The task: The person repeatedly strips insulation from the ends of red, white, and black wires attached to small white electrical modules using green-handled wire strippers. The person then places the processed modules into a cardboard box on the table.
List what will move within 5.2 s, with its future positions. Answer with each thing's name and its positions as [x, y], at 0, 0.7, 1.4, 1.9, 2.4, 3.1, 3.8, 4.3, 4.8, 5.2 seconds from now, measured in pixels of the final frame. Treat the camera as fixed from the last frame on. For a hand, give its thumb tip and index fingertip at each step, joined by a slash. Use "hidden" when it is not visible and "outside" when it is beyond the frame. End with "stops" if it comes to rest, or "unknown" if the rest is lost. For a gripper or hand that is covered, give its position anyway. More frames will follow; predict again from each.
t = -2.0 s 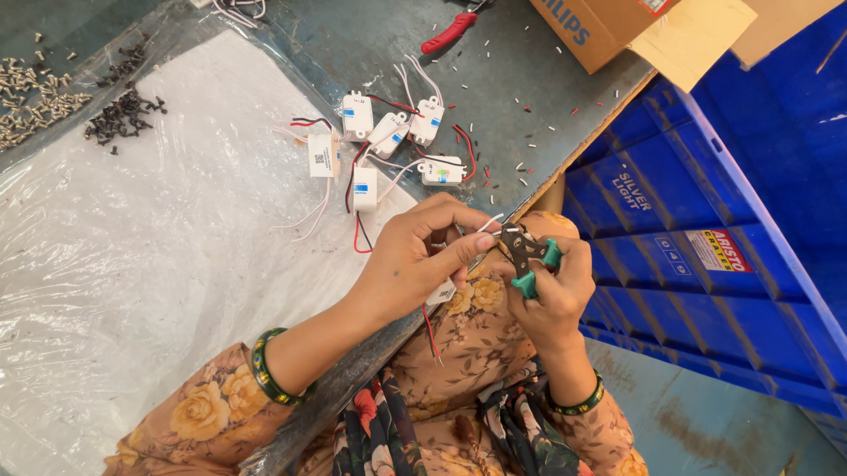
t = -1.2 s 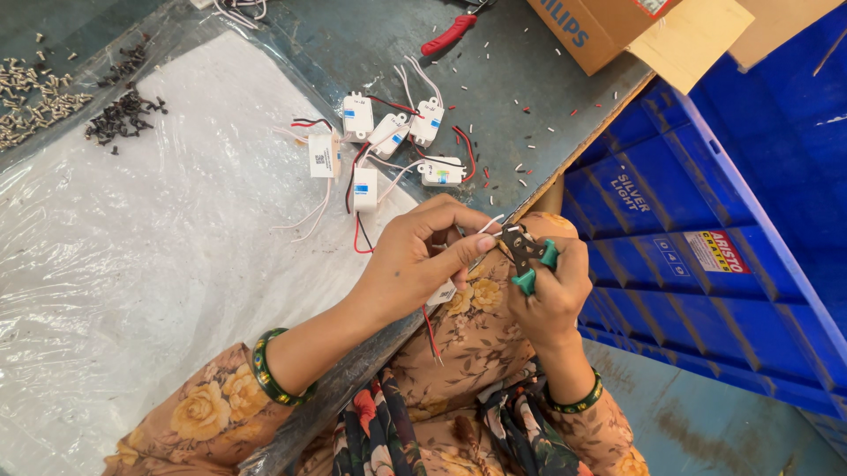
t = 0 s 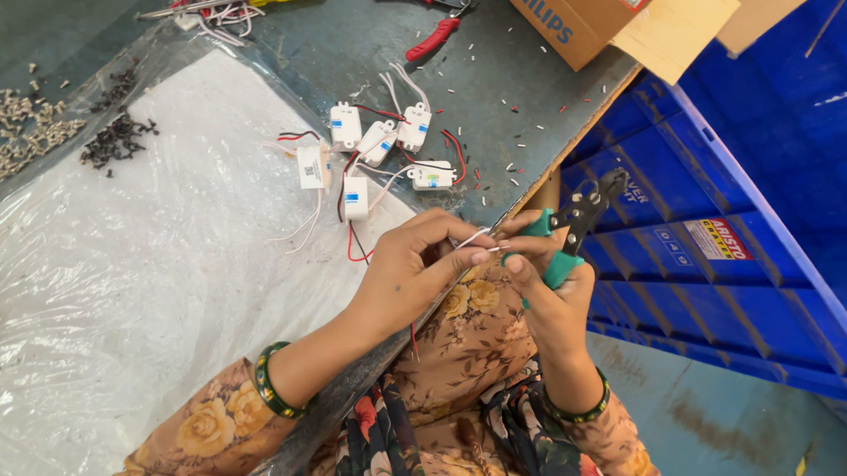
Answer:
green-handled wire stripper: [572, 225] [636, 230] [526, 251] [523, 254] [523, 261] [521, 262] [512, 277] [542, 248] [514, 258] outside
white wired module: hidden [431, 301] [433, 303] [430, 305] [430, 306] [429, 305] [431, 299] [432, 294] [460, 289] outside
left hand: [481, 258]/[486, 244] [478, 250]/[486, 242] [479, 252]/[486, 248] [478, 252]/[484, 247] [478, 253]/[485, 249] [478, 253]/[484, 248] [481, 251]/[479, 249] [461, 221]/[471, 233] [470, 243]/[477, 214] [471, 224]/[462, 194]
right hand: [508, 262]/[507, 251] [566, 244]/[570, 243] [531, 263]/[516, 233] [511, 274]/[517, 245] [507, 269]/[523, 259] [514, 271]/[521, 258] [499, 306]/[492, 294] [520, 277]/[494, 243] [461, 301]/[464, 272] outside

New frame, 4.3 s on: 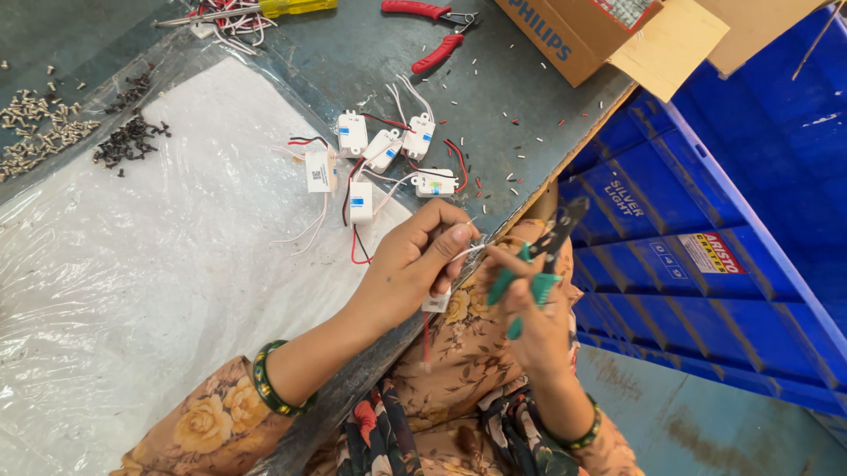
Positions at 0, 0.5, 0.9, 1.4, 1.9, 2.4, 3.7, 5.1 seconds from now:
green-handled wire stripper: [543, 258] [515, 268] outside [592, 191] [540, 244] [573, 269] [565, 275] [553, 270]
white wired module: [435, 299] [462, 295] outside hidden hidden hidden hidden hidden
white wired module with green mark: [434, 182] [434, 182] [434, 182] [434, 182] [439, 228] [448, 248] hidden [411, 349]
left hand: [465, 229]/[474, 241] [474, 249]/[480, 223] [474, 233]/[466, 204] [423, 192]/[424, 171] [456, 257]/[459, 224] outside/[529, 441] [451, 262]/[457, 253] [469, 309]/[469, 296]
right hand: [521, 285]/[496, 253] [463, 308]/[467, 281] outside [581, 195]/[556, 200] [520, 268]/[500, 273] [563, 281]/[542, 283] [533, 301]/[515, 301] [511, 295]/[502, 287]

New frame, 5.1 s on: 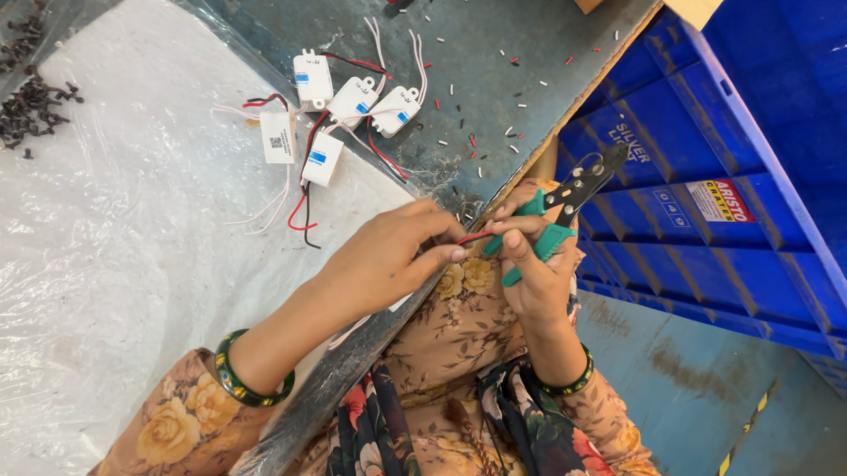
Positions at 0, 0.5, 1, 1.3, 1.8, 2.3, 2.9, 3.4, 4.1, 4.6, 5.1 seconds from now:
green-handled wire stripper: [556, 212] [552, 212] [485, 239] [488, 234] [493, 231] [500, 234] [508, 233] [507, 227] [506, 230] [507, 230] [494, 245]
white wired module with green mark: [398, 301] [411, 297] [411, 249] [409, 253] [407, 255] [415, 262] [425, 269] hidden hidden hidden hidden
left hand: [463, 256]/[461, 242] [474, 251]/[464, 239] [449, 206]/[451, 198] [451, 216]/[453, 205] [456, 218]/[464, 206] [460, 221]/[469, 210] [467, 221]/[481, 215] [471, 219]/[484, 208] [466, 212]/[480, 207] [467, 212]/[481, 206] [464, 209]/[474, 207]
right hand: [508, 240]/[498, 232] [497, 238]/[493, 231] [451, 257]/[460, 251] [477, 250]/[477, 220] [484, 259]/[488, 226] [488, 239]/[495, 218] [488, 235]/[499, 225] [491, 236]/[501, 216] [481, 237]/[496, 232] [483, 235]/[500, 230] [494, 286]/[461, 291]

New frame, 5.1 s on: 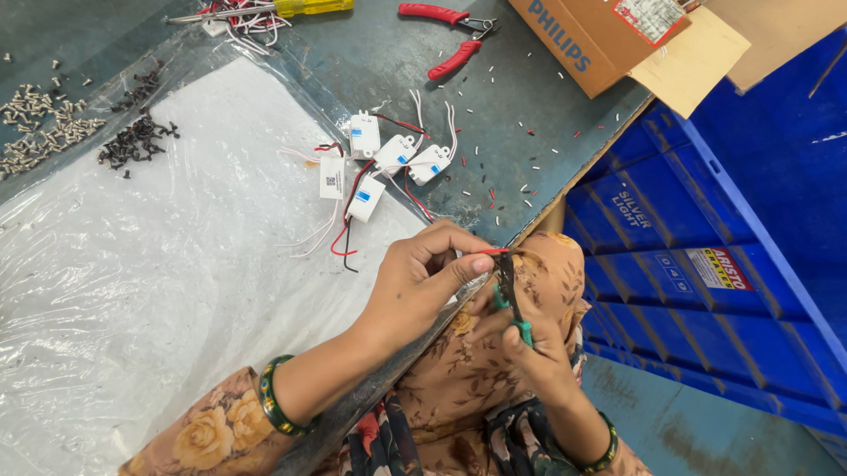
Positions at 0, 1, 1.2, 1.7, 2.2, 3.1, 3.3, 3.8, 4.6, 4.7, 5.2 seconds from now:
green-handled wire stripper: [511, 295] [548, 279] [542, 279] [537, 282] [535, 289] [536, 290] [537, 291] [536, 293] [527, 304] [527, 305] [569, 284]
white wired module with green mark: hidden [462, 306] [458, 309] [456, 312] [449, 318] [448, 322] [448, 322] [448, 322] [448, 300] [448, 297] [447, 282]
left hand: [484, 260]/[493, 259] [499, 282]/[502, 270] [498, 283]/[497, 274] [498, 281]/[497, 273] [497, 285]/[496, 274] [498, 288]/[498, 278] [498, 286]/[499, 276] [498, 285]/[499, 276] [501, 281]/[496, 298] [502, 279]/[495, 298] [469, 226]/[483, 240]
right hand: [510, 333]/[478, 337] [527, 290]/[525, 268] [537, 298]/[538, 278] [543, 304]/[537, 281] [533, 305]/[528, 282] [530, 298]/[532, 281] [524, 297]/[535, 289] [527, 297]/[540, 292] [510, 337]/[505, 329] [517, 342]/[498, 328] [589, 302]/[532, 300]

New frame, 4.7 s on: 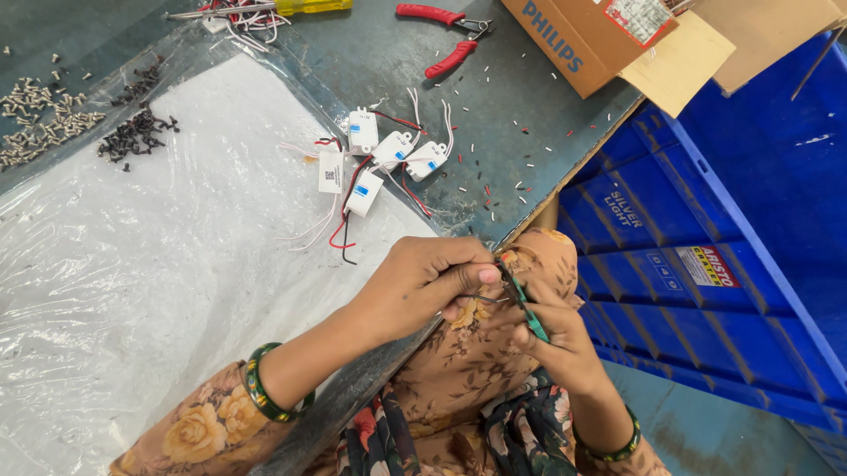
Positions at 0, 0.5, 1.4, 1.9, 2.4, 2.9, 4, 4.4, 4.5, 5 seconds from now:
green-handled wire stripper: [521, 300] [562, 279] [573, 273] [540, 242] [539, 240] [537, 246] [549, 239] [539, 278] [538, 270] [513, 262]
white wired module with green mark: [443, 291] [442, 276] [375, 185] hidden hidden hidden [444, 309] [429, 294] stops
left hand: [495, 271]/[489, 291] [464, 220]/[478, 234] [435, 260]/[439, 253] [480, 274]/[470, 269] [475, 286]/[469, 280] [489, 295]/[476, 285] [490, 272]/[489, 266] [465, 242]/[473, 236] stops
right hand: [512, 336]/[492, 323] [583, 297]/[526, 296] [571, 288]/[533, 299] [499, 266]/[493, 257] [498, 270]/[493, 268] [503, 286]/[498, 282] [513, 264]/[508, 258] [520, 283]/[517, 247] [528, 287]/[519, 254] [514, 294]/[506, 236]

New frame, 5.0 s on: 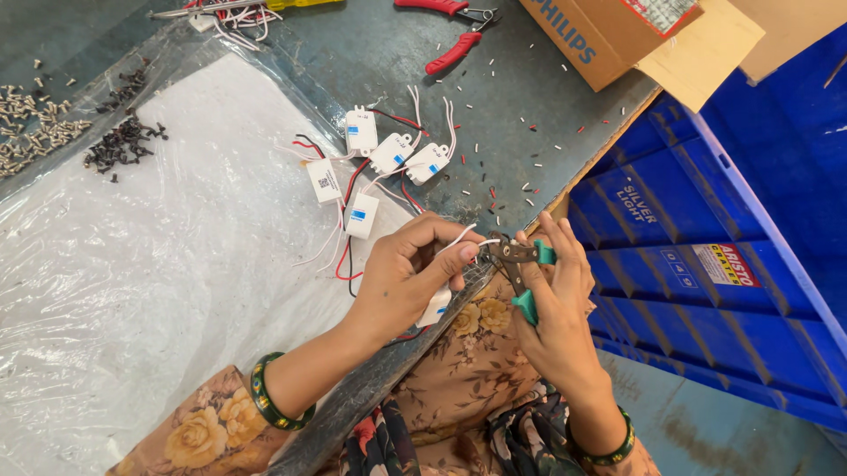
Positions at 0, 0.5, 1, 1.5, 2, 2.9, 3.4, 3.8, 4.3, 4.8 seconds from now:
green-handled wire stripper: [521, 268] [516, 269] [522, 273] [517, 278] [554, 280] [552, 260] [521, 260] [519, 264] [524, 272] [520, 280]
left hand: [467, 249]/[477, 244] [467, 251]/[477, 245] [471, 256]/[482, 250] [477, 258]/[476, 256] [478, 253]/[484, 267] [472, 244]/[481, 238] [477, 248]/[486, 241] [478, 249]/[487, 242] [481, 256]/[487, 249] [486, 260]/[481, 267]
right hand: [522, 301]/[513, 241] [517, 302]/[508, 255] [515, 290]/[520, 277] [516, 302]/[512, 291] [529, 328]/[503, 284] [541, 279]/[537, 250] [525, 289]/[514, 255] [509, 288]/[513, 262] [499, 285]/[524, 274] [508, 302]/[508, 285]

